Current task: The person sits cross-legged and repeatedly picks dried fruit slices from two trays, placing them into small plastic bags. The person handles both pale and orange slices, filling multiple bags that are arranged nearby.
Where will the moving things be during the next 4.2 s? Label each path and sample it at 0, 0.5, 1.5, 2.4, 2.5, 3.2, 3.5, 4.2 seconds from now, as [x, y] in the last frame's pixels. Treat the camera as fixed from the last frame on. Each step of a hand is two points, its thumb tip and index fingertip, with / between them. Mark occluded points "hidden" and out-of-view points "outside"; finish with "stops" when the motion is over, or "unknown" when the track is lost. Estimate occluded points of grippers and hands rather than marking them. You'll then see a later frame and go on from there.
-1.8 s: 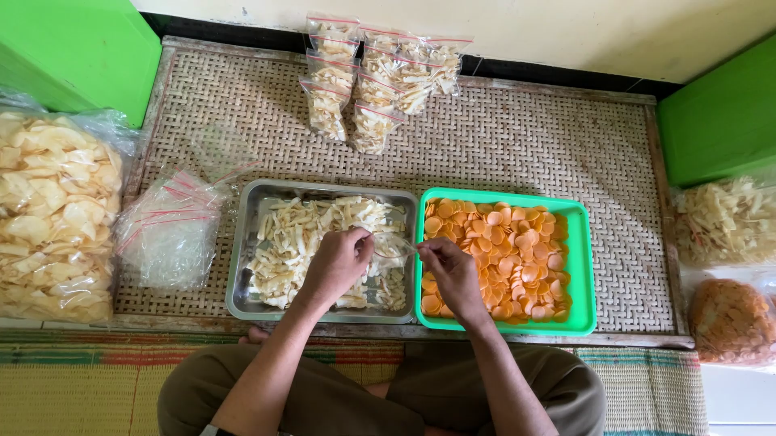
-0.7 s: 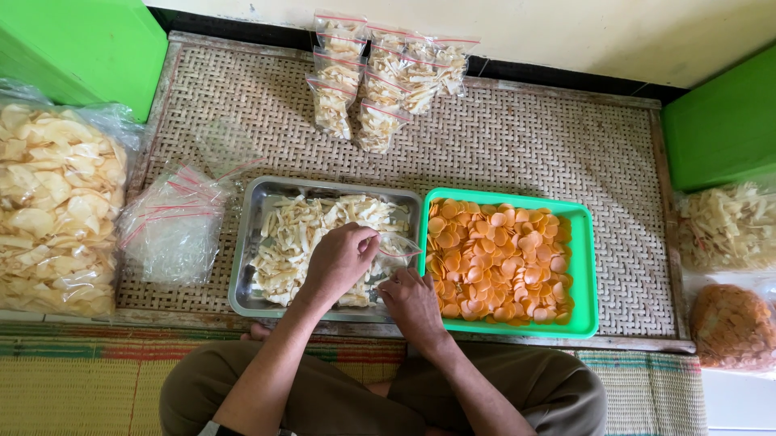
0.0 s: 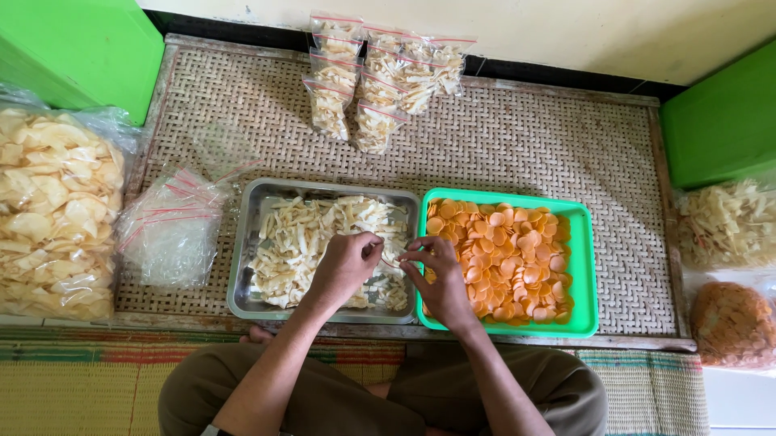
right hand: [401, 265]/[400, 259] [406, 268]/[405, 265] [413, 265]/[416, 272] [385, 282]/[371, 275] [384, 282]/[372, 278] [417, 256]/[413, 253] [407, 250]/[405, 243] [419, 257]/[413, 244]

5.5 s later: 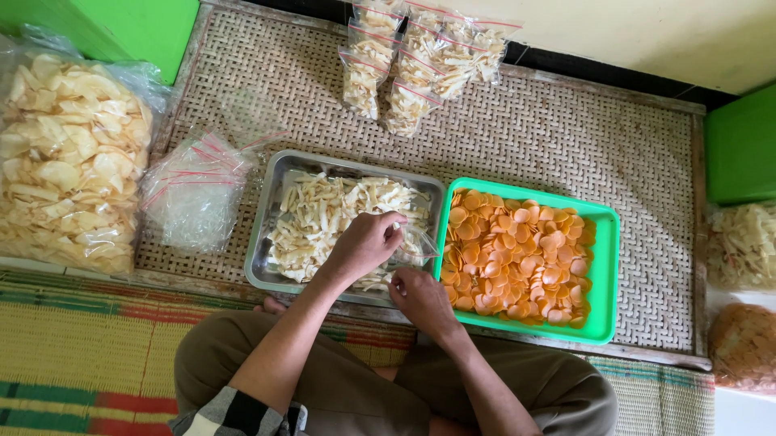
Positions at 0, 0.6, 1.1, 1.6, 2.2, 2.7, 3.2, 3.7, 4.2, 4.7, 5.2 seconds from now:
left hand: [399, 235]/[407, 232] [399, 236]/[402, 237] [413, 241]/[413, 245] [410, 238]/[414, 243] [402, 253]/[408, 245] [399, 254]/[397, 254] [414, 253]/[412, 242] [410, 226]/[408, 225] [404, 229]/[402, 227] [408, 232]/[408, 229] [405, 239]/[407, 225]
right hand: [387, 287]/[394, 287] [448, 256]/[450, 262] [437, 262]/[440, 269] [422, 272]/[434, 254] [439, 269]/[442, 273] [441, 272]/[440, 279] [438, 269]/[435, 273] [422, 261]/[430, 261] [404, 280]/[390, 271] [395, 283]/[397, 276] [393, 284]/[396, 278]

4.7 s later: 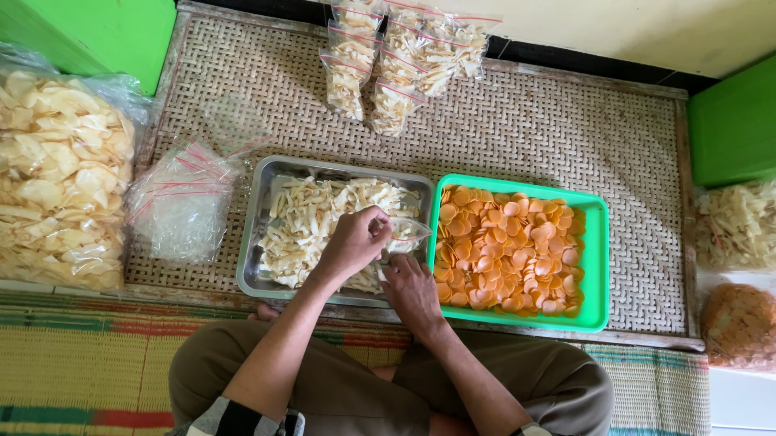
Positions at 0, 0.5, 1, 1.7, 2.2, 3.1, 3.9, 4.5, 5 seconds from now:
right hand: [384, 282]/[385, 275] [381, 283]/[384, 277] [383, 286]/[380, 276] [398, 279]/[394, 279] [419, 241]/[418, 236] [419, 258]/[414, 259] [379, 286]/[381, 286] [437, 249]/[432, 247] [412, 248]/[413, 245]

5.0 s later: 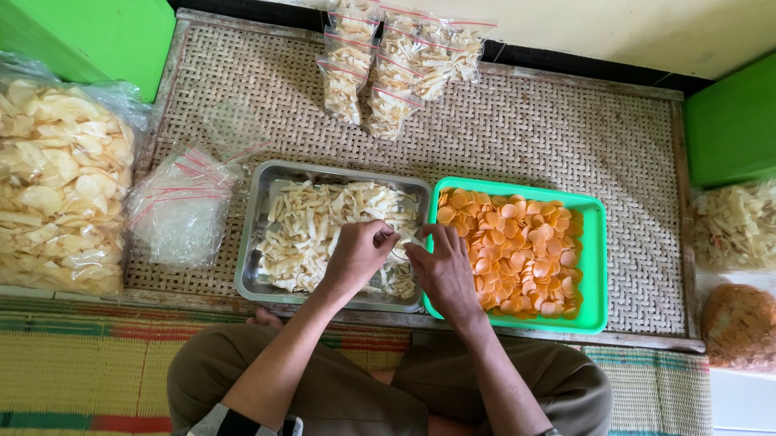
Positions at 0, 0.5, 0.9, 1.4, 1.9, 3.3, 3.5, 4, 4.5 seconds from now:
left hand: [397, 237]/[397, 237] [392, 234]/[389, 234] [379, 222]/[382, 225] [379, 221]/[382, 221] [380, 221]/[383, 222] [395, 237]/[397, 239] [387, 233]/[390, 237] [375, 228]/[372, 235] [375, 226]/[375, 234]
right hand: [408, 252]/[409, 249] [417, 261]/[411, 257] [412, 257]/[413, 251] [377, 271]/[380, 260] [386, 266]/[387, 269] [409, 247]/[407, 245] [423, 241]/[419, 239] [399, 279]/[400, 274] [400, 273]/[402, 275]

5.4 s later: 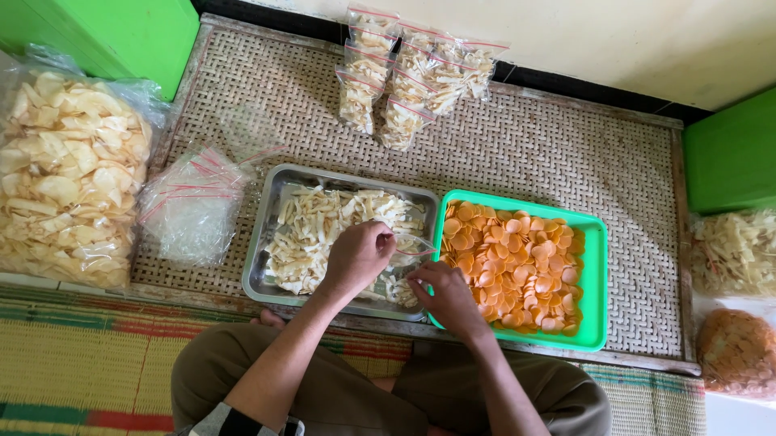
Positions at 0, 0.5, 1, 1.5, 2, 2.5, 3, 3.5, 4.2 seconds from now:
left hand: [393, 240]/[391, 242] [399, 241]/[395, 244] [397, 240]/[395, 243] [399, 246]/[395, 244] [401, 250]/[402, 243] [398, 245]/[405, 229] [398, 242]/[403, 239] stops
right hand: [410, 284]/[408, 282] [423, 255]/[419, 249] [418, 260]/[415, 249] [424, 267]/[417, 270] [432, 265]/[431, 264] [385, 297]/[389, 293] [384, 296]/[388, 294] [434, 263]/[436, 260] [435, 254]/[436, 256]

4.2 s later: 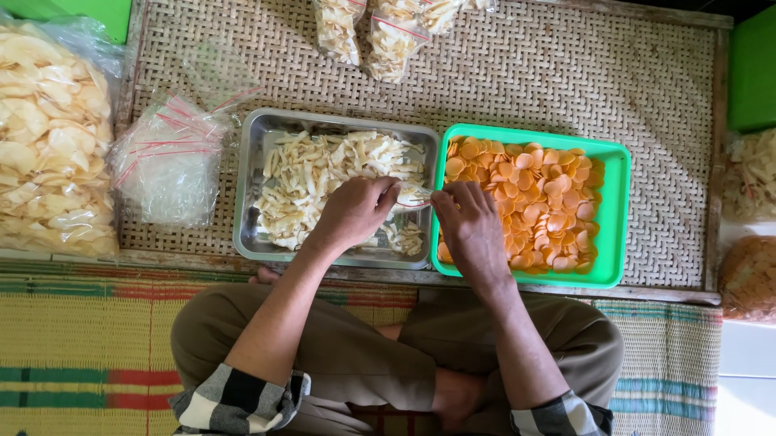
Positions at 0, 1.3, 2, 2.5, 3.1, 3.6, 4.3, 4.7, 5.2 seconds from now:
small clear zip bag of pale slices: [412, 195] [408, 196] [403, 210] [403, 218] [406, 219] [409, 212] stops
left hand: [398, 189]/[397, 190] [394, 191]/[388, 206] [383, 196]/[378, 191] [380, 221]/[382, 221] [392, 222]/[398, 216] [393, 215]/[397, 201] [399, 215]/[408, 206] [398, 204]/[401, 198] [395, 202]/[397, 198]
right hand: [436, 200]/[437, 201] [455, 194]/[451, 191] [421, 219]/[422, 213] [417, 223]/[417, 217] [416, 223]/[417, 219] [423, 214]/[428, 215] [417, 219]/[418, 221] [425, 229]/[426, 229] [429, 224]/[434, 223]

